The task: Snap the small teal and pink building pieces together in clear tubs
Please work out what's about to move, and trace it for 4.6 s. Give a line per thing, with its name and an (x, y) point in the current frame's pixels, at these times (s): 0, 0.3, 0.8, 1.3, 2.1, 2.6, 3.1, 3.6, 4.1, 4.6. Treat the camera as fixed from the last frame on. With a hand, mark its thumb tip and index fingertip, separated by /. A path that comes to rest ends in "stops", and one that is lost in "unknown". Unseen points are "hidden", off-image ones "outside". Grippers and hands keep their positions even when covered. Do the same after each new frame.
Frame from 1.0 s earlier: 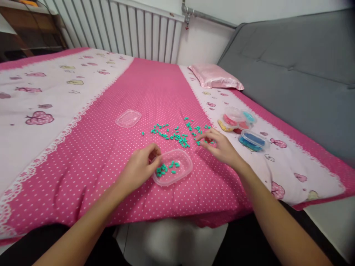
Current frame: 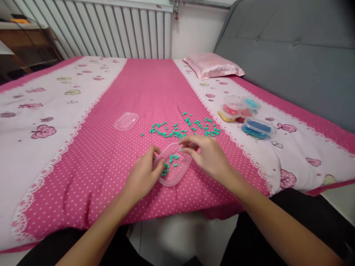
left hand: (164, 159)/(161, 157) (165, 160)/(162, 159) (167, 157)/(164, 162) (167, 155)/(164, 164) (167, 155)/(164, 164) (167, 155)/(164, 163) (166, 155)/(162, 164) (164, 154)/(162, 164) (171, 167)/(154, 142) (184, 179)/(169, 149)
right hand: (183, 147)/(178, 145) (177, 153)/(175, 159) (176, 152)/(176, 159) (179, 149)/(176, 156) (172, 154)/(174, 158) (172, 154)/(172, 157) (171, 150)/(173, 156) (195, 137)/(196, 130) (193, 138)/(194, 131) (180, 153)/(178, 157)

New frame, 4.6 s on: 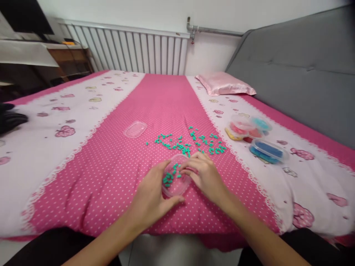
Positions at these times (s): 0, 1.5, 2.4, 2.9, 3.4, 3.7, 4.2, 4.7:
clear plastic tub with teal pieces: (177, 176) (177, 171) (181, 170) (178, 174) (176, 176) (176, 176) (180, 174) (180, 170)
left hand: (182, 195)/(171, 162) (175, 185)/(167, 158) (176, 182)/(173, 160) (180, 186)/(176, 165) (179, 187)/(175, 166) (180, 187)/(175, 165) (177, 185)/(175, 165) (175, 182)/(175, 165)
right hand: (181, 167)/(179, 171) (213, 157)/(209, 152) (198, 153)/(200, 147) (179, 174)/(178, 179) (172, 176)/(173, 166) (172, 172)/(174, 166) (226, 152)/(228, 147) (215, 155)/(208, 151)

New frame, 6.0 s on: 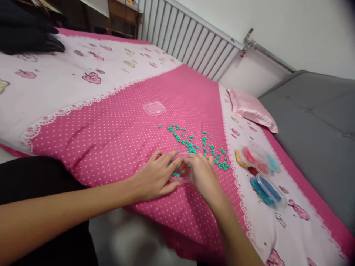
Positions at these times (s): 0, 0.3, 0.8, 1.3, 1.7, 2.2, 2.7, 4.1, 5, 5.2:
clear plastic tub with teal pieces: (182, 168) (183, 171) (180, 170) (191, 165) (190, 161) stops
left hand: (181, 183)/(183, 162) (182, 184)/(184, 163) (182, 184)/(184, 162) (183, 175)/(192, 151) (197, 111)/(194, 107) (196, 133)/(194, 137) stops
right hand: (185, 166)/(178, 172) (184, 166)/(178, 171) (185, 165)/(182, 167) (205, 143)/(204, 144) (214, 132)/(212, 134) (204, 152)/(202, 151) (196, 153)/(189, 157) (221, 148)/(220, 148) (196, 160)/(193, 160) (194, 162)/(193, 163)

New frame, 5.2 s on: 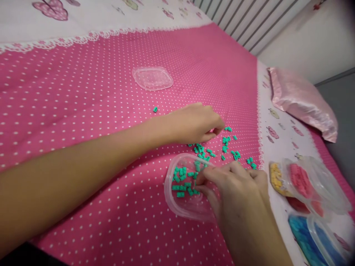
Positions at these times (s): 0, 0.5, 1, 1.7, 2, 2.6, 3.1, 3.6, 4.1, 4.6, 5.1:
clear plastic tub with teal pieces: (195, 188) (195, 188) (195, 188) (192, 197) stops
right hand: (202, 180)/(200, 187) (206, 177)/(199, 185) (210, 170)/(205, 176) (207, 176)/(205, 186) (203, 179)/(202, 187) (192, 183)/(195, 192) (192, 186)/(194, 191) (190, 191)/(195, 194) (185, 196)/(192, 190) (185, 193)/(190, 192) (193, 184)/(195, 195)

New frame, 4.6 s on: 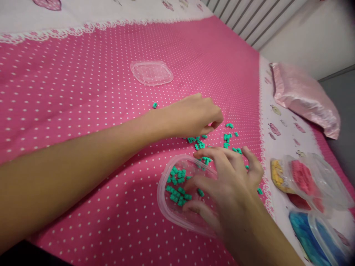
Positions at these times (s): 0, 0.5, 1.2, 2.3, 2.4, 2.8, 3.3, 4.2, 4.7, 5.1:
left hand: (209, 125)/(209, 131) (208, 125)/(209, 131) (209, 133)/(203, 135) (206, 131)/(206, 135) stops
right hand: (186, 190)/(191, 189) (193, 181)/(195, 192) (227, 152)/(225, 148) (200, 193)/(188, 192) (201, 191)/(190, 192) (200, 194)/(189, 198) (203, 192)/(190, 195) (200, 188)/(191, 199) (201, 189)/(193, 199) (205, 188)/(190, 193)

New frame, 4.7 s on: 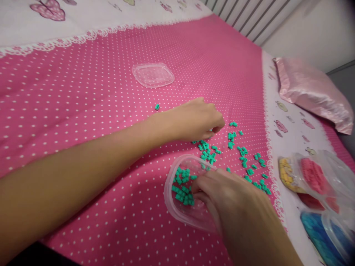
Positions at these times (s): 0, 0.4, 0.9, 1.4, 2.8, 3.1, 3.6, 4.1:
left hand: (210, 129)/(210, 135) (210, 129)/(210, 135) (210, 129)/(210, 135) (210, 130)/(210, 135) (206, 124)/(208, 127) (199, 137)/(197, 132) (194, 134)/(192, 135) (233, 161)/(230, 157)
right hand: (207, 190)/(198, 200) (211, 189)/(196, 194) (207, 188)/(195, 195) (203, 189)/(198, 199) (220, 193)/(198, 200) (244, 149)/(235, 152) (233, 140)/(226, 141) (241, 154)/(225, 160)

